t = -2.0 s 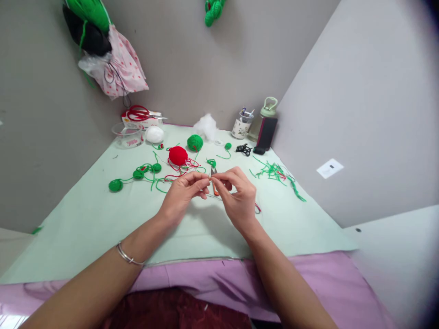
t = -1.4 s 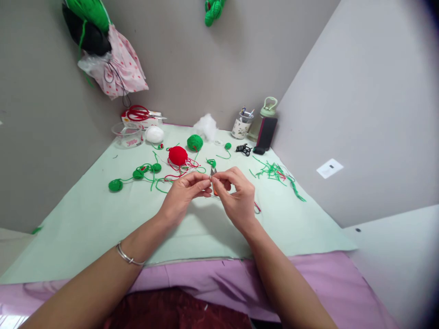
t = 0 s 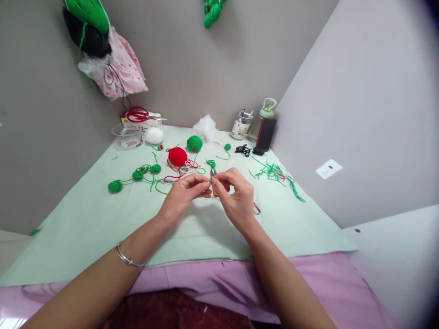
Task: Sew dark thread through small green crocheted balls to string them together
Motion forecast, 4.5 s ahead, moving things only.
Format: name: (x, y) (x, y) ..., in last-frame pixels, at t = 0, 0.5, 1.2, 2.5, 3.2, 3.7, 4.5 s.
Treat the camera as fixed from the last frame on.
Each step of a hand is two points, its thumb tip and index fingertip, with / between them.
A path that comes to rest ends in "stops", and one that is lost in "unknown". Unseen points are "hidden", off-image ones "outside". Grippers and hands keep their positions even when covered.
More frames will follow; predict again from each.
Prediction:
dark thread: (211, 183) (211, 182) (215, 199) stops

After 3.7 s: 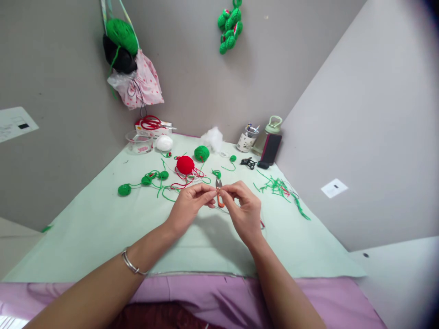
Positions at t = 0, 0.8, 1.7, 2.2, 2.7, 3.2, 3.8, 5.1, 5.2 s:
left hand: (219, 191)/(218, 195) (219, 192)/(218, 195) (219, 192)/(217, 196) (219, 193)/(218, 195) (219, 193)/(218, 196) (218, 192)/(217, 196) (221, 198)/(218, 202) (209, 185)/(205, 190) (205, 184)/(200, 189)
right hand: (223, 191)/(220, 195) (222, 191)/(221, 195) (222, 192)/(221, 197) (223, 191)/(222, 197) (222, 191)/(220, 195) (219, 191)/(218, 192) (220, 195)/(220, 200) (243, 177)/(242, 182) (245, 176)/(244, 182)

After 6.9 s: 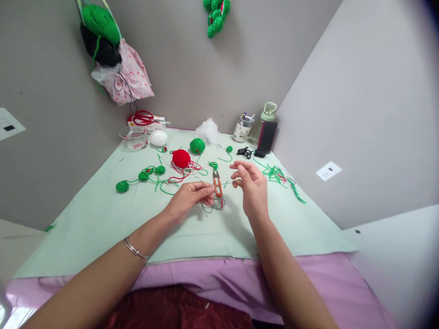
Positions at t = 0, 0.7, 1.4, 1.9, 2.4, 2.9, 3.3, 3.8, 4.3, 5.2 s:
dark thread: (211, 205) (210, 205) (210, 202) (209, 202) (210, 203) (209, 203) (209, 203) (207, 199) (156, 162) (202, 174)
left hand: (217, 188)/(216, 193) (218, 189)/(218, 197) (208, 180)/(216, 178) (204, 178)/(203, 180) (207, 181)/(204, 185) (207, 182)/(200, 185) (203, 176)/(195, 168) (145, 147)/(136, 140) unknown
right hand: (238, 166)/(234, 165) (214, 180)/(213, 184) (214, 178)/(211, 183) (212, 180)/(212, 186) (209, 184)/(208, 191) (206, 187)/(206, 194) (207, 186)/(205, 194) (212, 190)/(211, 197) (218, 182)/(218, 189) (214, 182)/(211, 190)

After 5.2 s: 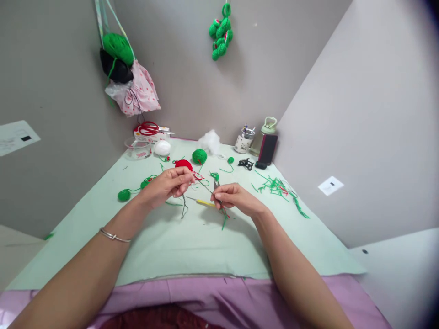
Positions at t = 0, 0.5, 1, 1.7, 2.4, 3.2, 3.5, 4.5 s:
dark thread: (204, 186) (193, 176) (194, 174) (194, 181) (152, 184) (132, 172) (126, 170) (144, 170)
yellow crochet hook: (204, 203) (204, 203) (204, 203) (204, 203) (180, 199) (232, 181) (247, 176) (255, 184)
left hand: (194, 175)/(192, 183) (164, 154)/(163, 160) (163, 153)/(158, 162) (145, 149)/(142, 155) (148, 150)/(147, 158) (118, 146)/(118, 145) (111, 146)/(111, 145) (130, 144)/(128, 149)
right hand: (215, 195)/(211, 202) (222, 193)/(220, 198) (224, 182)/(223, 186) (249, 164)/(248, 172) (202, 201)/(195, 201) (218, 196)/(213, 201) (245, 177)/(239, 179) (258, 167)/(260, 163)

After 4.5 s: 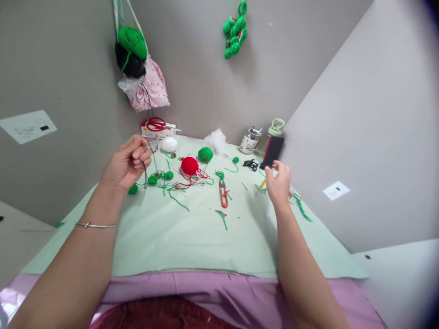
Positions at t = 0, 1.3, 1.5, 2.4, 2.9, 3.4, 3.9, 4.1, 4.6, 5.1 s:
dark thread: (155, 164) (208, 186) (204, 194) (151, 245) (182, 212) (204, 189) (207, 190) (205, 205) (210, 200) (211, 192)
yellow crochet hook: (262, 185) (225, 192) stops
long green yarn scrap: (177, 201) (177, 201) (177, 201) (198, 234) (223, 210) hidden hidden hidden hidden hidden
short green yarn scrap: (223, 218) (223, 218) (223, 218) (215, 219) (240, 203) hidden hidden hidden hidden hidden
left hand: (143, 138)/(142, 143) (147, 176)/(146, 166) (184, 176)/(185, 161) (176, 227)/(173, 245) unknown
right hand: (266, 168)/(267, 164) (238, 181)/(238, 190) (228, 187)/(227, 195) (216, 230)/(211, 213) (247, 203)/(243, 205) (209, 199)/(209, 196) (256, 178)/(250, 172) (222, 196)/(215, 187) (215, 196)/(216, 198) (215, 190)/(216, 192)

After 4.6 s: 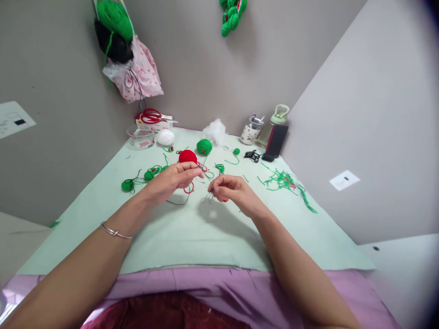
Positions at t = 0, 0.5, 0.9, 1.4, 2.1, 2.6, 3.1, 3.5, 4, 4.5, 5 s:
dark thread: (209, 195) (210, 186) (209, 171) (210, 159) (221, 169) (213, 169) (219, 164) (220, 160) (224, 171) (229, 177) (209, 186)
left hand: (202, 171)/(202, 179) (212, 179)/(208, 182) (192, 162)/(189, 164) (177, 155)/(176, 156) (196, 174)/(195, 164) (190, 172)/(190, 163) (188, 166)/(186, 167) (181, 159)/(178, 160) (194, 170)/(189, 171) (206, 188)/(204, 193) (205, 178)/(203, 181)
right hand: (214, 190)/(215, 193) (214, 184)/(215, 187) (229, 173)/(231, 175) (245, 163)/(249, 163) (259, 157)/(264, 160) (244, 168)/(243, 164) (255, 165)/(254, 167) (264, 162)/(263, 164) (268, 158)/(275, 158) (265, 156)/(268, 158) (251, 159)/(245, 171)

